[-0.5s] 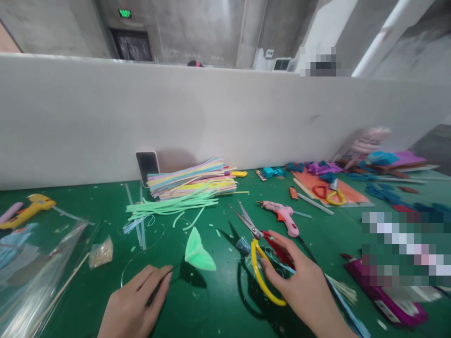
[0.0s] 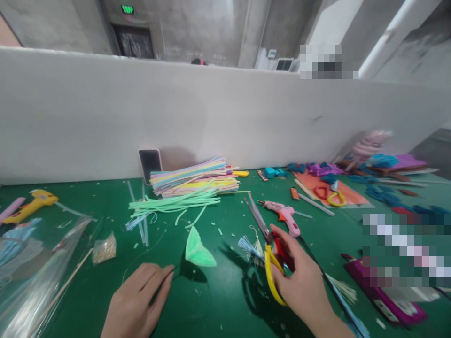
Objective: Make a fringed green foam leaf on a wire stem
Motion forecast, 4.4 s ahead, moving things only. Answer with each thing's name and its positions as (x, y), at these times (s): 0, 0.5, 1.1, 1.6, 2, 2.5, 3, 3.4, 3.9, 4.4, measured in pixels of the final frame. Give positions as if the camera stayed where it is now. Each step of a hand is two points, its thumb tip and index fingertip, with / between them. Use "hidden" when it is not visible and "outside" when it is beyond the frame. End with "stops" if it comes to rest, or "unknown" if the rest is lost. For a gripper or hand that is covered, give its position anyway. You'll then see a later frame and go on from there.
scissors with red and yellow handles: (271, 249) (258, 251) (255, 246) (256, 250) stops
green leaf on a wire stem: (197, 251) (204, 259) (205, 261) (206, 264) (207, 265) (208, 267) (209, 272) stops
light green pipe cleaner: hidden hidden hidden hidden (188, 195) (209, 176) (232, 177) (245, 190) (239, 204) (237, 201)
light green pipe cleaner: hidden hidden hidden hidden hidden hidden (201, 224) (202, 234) (196, 245) (195, 242)
left hand: (170, 279)/(175, 270) (171, 287)/(180, 275) (172, 288)/(182, 276) (174, 287)/(184, 278) (175, 288)/(184, 279) (180, 286)/(186, 281) (182, 250)/(177, 218) (207, 214)/(208, 226) (197, 215)/(195, 232) (178, 203)/(171, 222)
right hand: (269, 256)/(271, 229) (253, 246)/(253, 243) (256, 243)/(258, 237) (209, 192)/(211, 188) (214, 182)/(216, 179) (245, 144)/(246, 146) (294, 167)/(291, 166) (322, 194)/(313, 189) (298, 202)/(291, 201) (277, 218)/(279, 196)

